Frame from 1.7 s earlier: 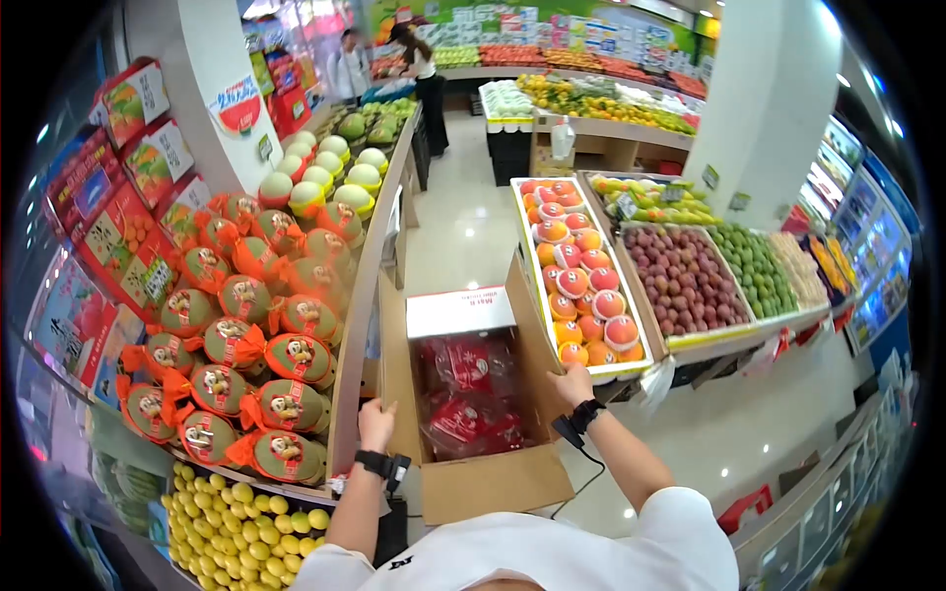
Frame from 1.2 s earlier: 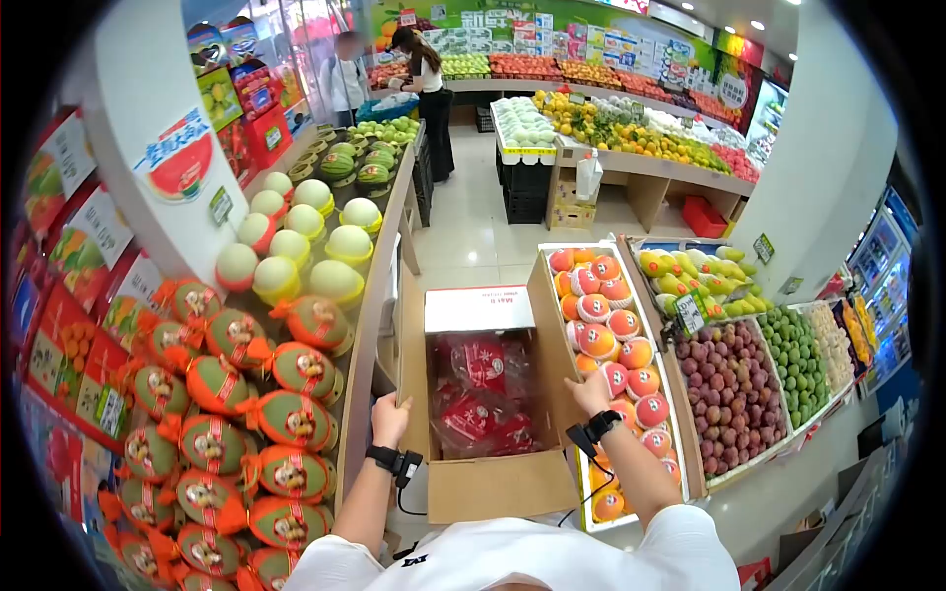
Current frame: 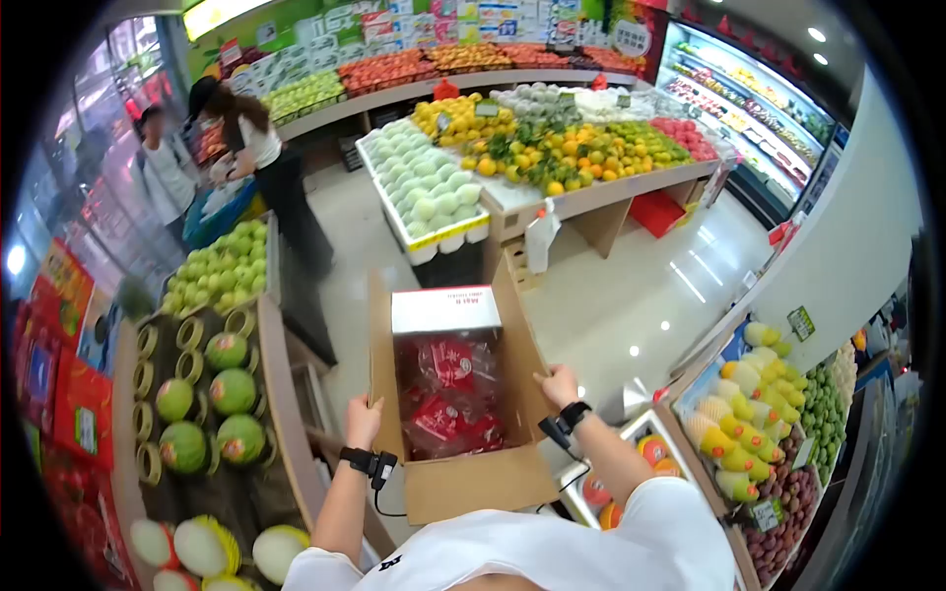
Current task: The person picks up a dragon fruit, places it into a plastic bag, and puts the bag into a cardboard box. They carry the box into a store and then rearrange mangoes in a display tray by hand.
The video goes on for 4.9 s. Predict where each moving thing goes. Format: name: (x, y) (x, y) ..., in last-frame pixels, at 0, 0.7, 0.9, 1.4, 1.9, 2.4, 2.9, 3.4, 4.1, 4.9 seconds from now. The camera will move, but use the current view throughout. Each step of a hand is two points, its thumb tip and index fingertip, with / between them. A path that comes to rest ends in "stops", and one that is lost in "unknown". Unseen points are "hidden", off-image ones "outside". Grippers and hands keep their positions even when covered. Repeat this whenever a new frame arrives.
red cardboard fruit box: (458, 396) (616, 268) (659, 247) (710, 211) (743, 189) (760, 174) (774, 171) (774, 159) (753, 140) (714, 111)
left hand: (380, 393)/(377, 390) (580, 232)/(576, 232) (632, 210)/(629, 211) (691, 184)/(686, 185) (727, 168)/(725, 168) (747, 157)/(745, 158) (763, 156)/(761, 157) (763, 149)/(762, 150) (746, 136)/(744, 138) (709, 107)/(708, 108)
right hand: (532, 369)/(538, 369) (662, 300)/(667, 309) (695, 281)/(698, 291) (740, 237)/(742, 245) (765, 209)/(766, 213) (780, 190)/(781, 194) (790, 185)/(791, 188) (788, 166)/(789, 169) (761, 139)/(761, 140) (718, 109)/(718, 110)

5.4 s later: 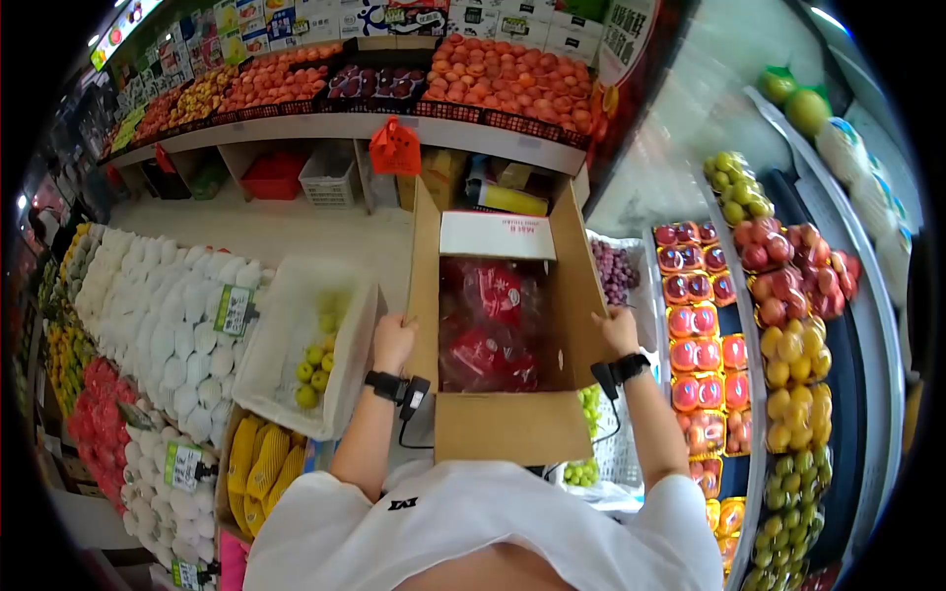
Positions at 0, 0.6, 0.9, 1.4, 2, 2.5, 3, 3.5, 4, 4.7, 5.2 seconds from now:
red cardboard fruit box: (500, 328) (432, 183) (370, 166) (269, 157) (201, 166) (172, 167) (164, 173) (176, 187) (197, 186) (204, 194) (201, 181)
left hand: (419, 315)/(413, 320) (379, 191)/(376, 197) (328, 176)/(327, 183) (236, 169)/(236, 174) (173, 181)/(175, 187) (148, 175)/(149, 178) (143, 181)/(144, 184) (158, 189)/(159, 191) (178, 188)/(180, 190) (178, 213)/(177, 224) (182, 187)/(181, 181)
right hand: (594, 312)/(599, 312) (470, 134)/(475, 133) (395, 115)/(397, 115) (288, 115)/(291, 116) (213, 132)/(216, 131) (185, 138)/(189, 138) (178, 152)/(182, 152) (190, 180)/(194, 181) (207, 183)/(211, 184) (214, 194)/(218, 194) (204, 194)/(210, 191)

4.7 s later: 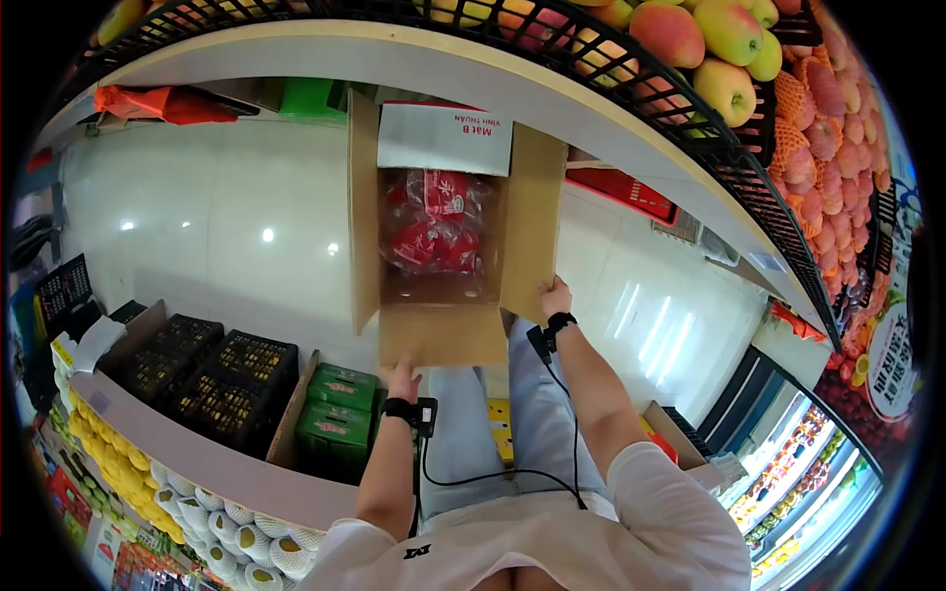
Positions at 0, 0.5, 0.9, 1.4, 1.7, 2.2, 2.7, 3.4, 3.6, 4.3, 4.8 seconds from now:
red cardboard fruit box: (446, 230) (442, 206) (441, 204) (440, 206) (448, 213) (448, 213) (448, 213) (448, 213) (448, 213) (448, 213) hidden
left hand: (409, 347)/(392, 345) (385, 273)/(356, 244) (423, 293)/(398, 263) (445, 300)/(429, 273) (317, 359)/(287, 330) (212, 481)/(171, 461) outside/(134, 553) (119, 368)/(137, 293) (56, 304)/(78, 254) unknown
right hand: (538, 279)/(545, 271) (510, 289)/(524, 269) (456, 288)/(483, 256) (470, 300)/(473, 272) (576, 346)/(589, 320) (660, 398)/(668, 388) (614, 451)/(615, 447) (627, 368)/(634, 351) (575, 410)/(576, 404) (597, 390)/(599, 383) (703, 462)/(717, 462)

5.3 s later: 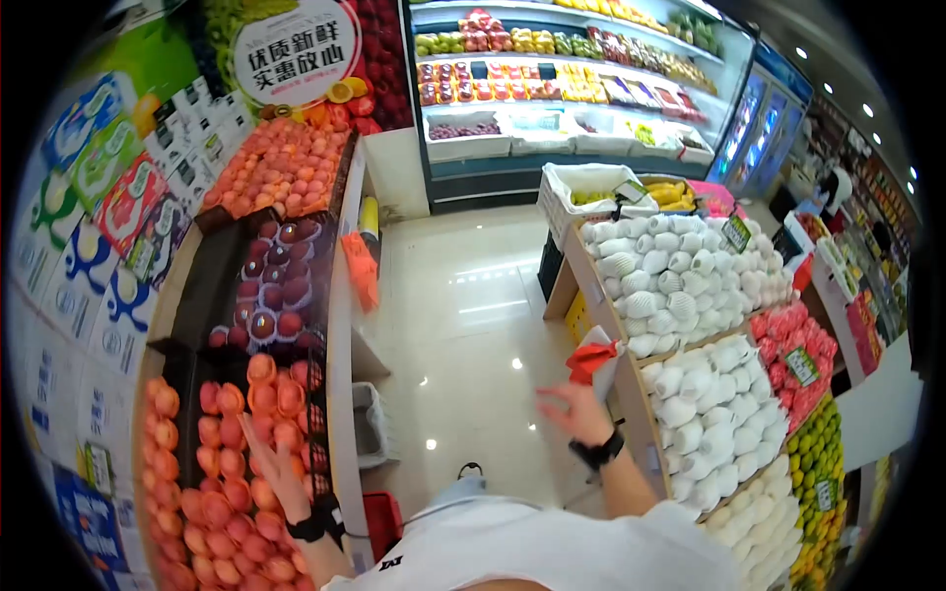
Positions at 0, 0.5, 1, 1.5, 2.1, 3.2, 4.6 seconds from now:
left hand: (287, 439)/(251, 411) (382, 177)/(376, 163) (423, 95)/(424, 87) (486, 69)/(490, 64) (550, 71)/(555, 68) (688, 100)/(692, 94) (825, 209)/(831, 213)
right hand: (541, 406)/(543, 388) (442, 67)/(444, 59) (435, 19)/(442, 20) (489, 18)/(496, 19) (571, 96)/(573, 98) (701, 126)/(710, 126) (813, 228)/(813, 233)

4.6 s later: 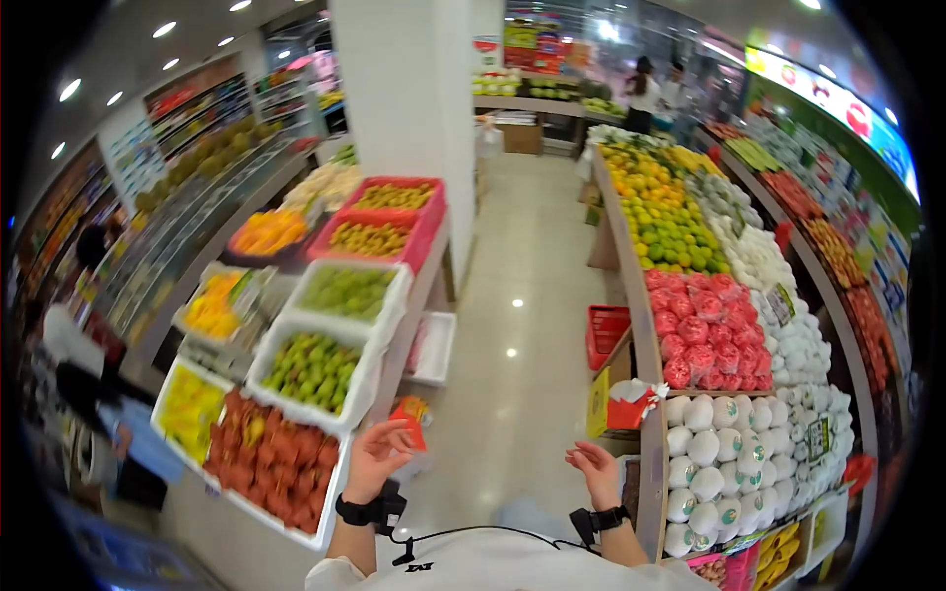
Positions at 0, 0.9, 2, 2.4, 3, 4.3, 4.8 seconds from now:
left hand: (413, 454)/(406, 420) (488, 170)/(484, 163) (507, 108)/(505, 106) (521, 91)/(519, 88) (496, 89)/(489, 87) (439, 85)/(432, 84) (402, 87)/(396, 86)
right hand: (575, 454)/(572, 445) (583, 208)/(583, 202) (547, 122)/(546, 120) (560, 123)/(561, 123) (527, 97)/(526, 97) (449, 88)/(446, 89) (415, 95)/(412, 96)

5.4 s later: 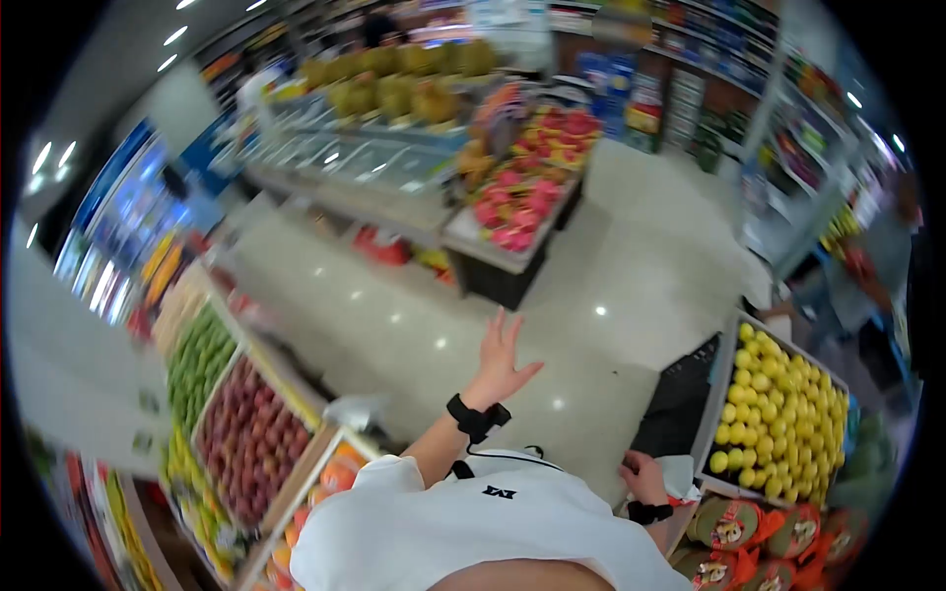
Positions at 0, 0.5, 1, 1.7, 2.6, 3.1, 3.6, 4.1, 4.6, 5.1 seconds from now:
left hand: (539, 364)/(519, 316) (680, 268)/(679, 228) (687, 210)/(683, 179) (699, 225)/(696, 194) unknown
right hand: (620, 465)/(628, 450) (700, 354)/(703, 348) (699, 263)/(702, 257) (702, 288)/(706, 281) (668, 377)/(667, 364) (581, 426)/(576, 409) (619, 424)/(618, 399) (670, 423)/(672, 418) (714, 456)/(714, 454) (697, 434)/(695, 430)

